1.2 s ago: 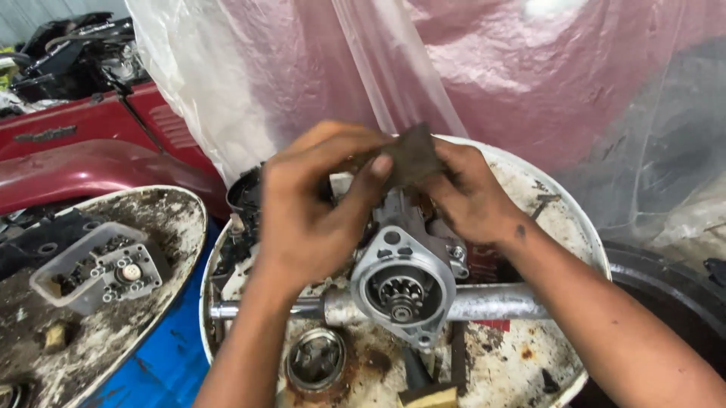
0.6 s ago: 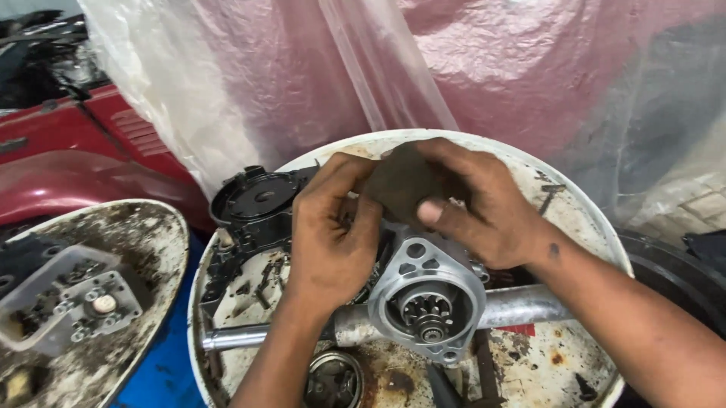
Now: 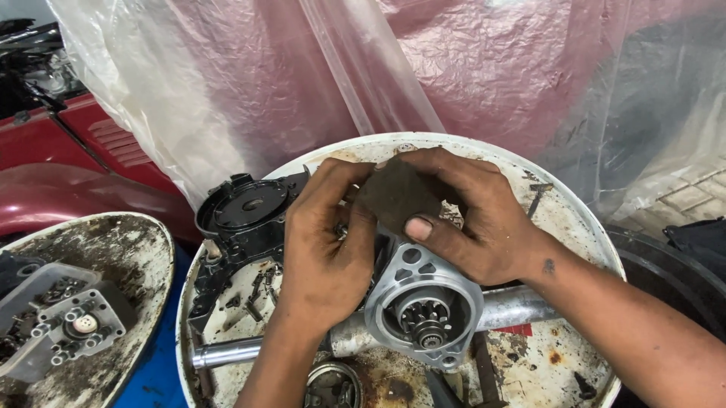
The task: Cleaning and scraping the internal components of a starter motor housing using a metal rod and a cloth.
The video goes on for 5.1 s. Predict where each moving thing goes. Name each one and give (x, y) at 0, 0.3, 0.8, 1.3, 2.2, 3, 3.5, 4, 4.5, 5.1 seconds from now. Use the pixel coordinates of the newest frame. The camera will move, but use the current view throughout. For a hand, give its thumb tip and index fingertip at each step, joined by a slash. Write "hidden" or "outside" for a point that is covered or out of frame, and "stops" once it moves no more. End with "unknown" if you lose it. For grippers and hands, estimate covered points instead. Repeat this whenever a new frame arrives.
dark abrasive cloth piece: (397, 197) (397, 195) (401, 188) (407, 179) (434, 396) (384, 387) (449, 371) (491, 396) outside (474, 377)
left hand: (360, 201)/(388, 178) (365, 202)/(386, 177) (374, 229)/(397, 180) (398, 344)/(373, 207) (428, 271)/(433, 211) (420, 276)/(421, 211) (419, 269)/(439, 242) (424, 271)/(437, 235) (423, 268)/(451, 265) (430, 264)/(457, 265)
right hand: (412, 223)/(395, 165) (415, 223)/(396, 164) (420, 217)/(398, 164) (425, 202)/(401, 160) (455, 384)/(444, 355) (406, 395)/(391, 345) (464, 403)/(430, 349) outside/(500, 361) outside (501, 376)/(484, 343)

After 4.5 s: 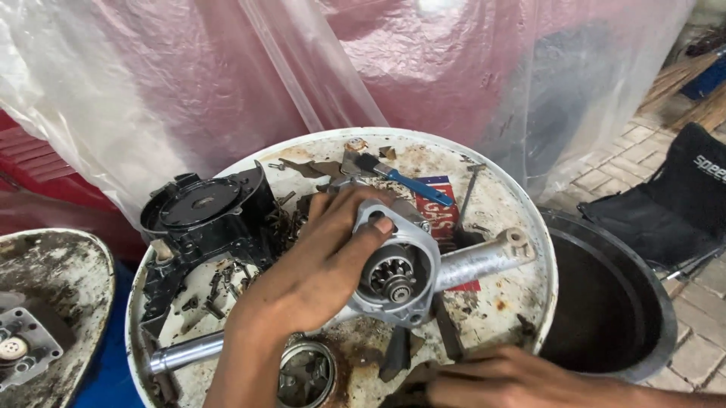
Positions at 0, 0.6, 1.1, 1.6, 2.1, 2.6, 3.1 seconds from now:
dark abrasive cloth piece: (413, 388) (438, 318) (475, 266) (465, 263) (474, 284) (446, 322) (443, 166)
silver starter motor housing: (391, 258) (398, 250) (397, 241) (401, 243) (399, 262) (389, 269) (405, 259)
left hand: (386, 221)/(409, 223) (391, 215)/(415, 223) (403, 221)/(397, 205) (417, 226)/(395, 193) (393, 201)/(395, 204) (394, 203)/(390, 209) (388, 192)/(383, 155)
right hand: outside/(434, 406) (461, 312)/(443, 289) (466, 289)/(463, 241) (462, 284)/(457, 243) (477, 305)/(465, 264) (445, 350)/(435, 307) (453, 196)/(452, 134)

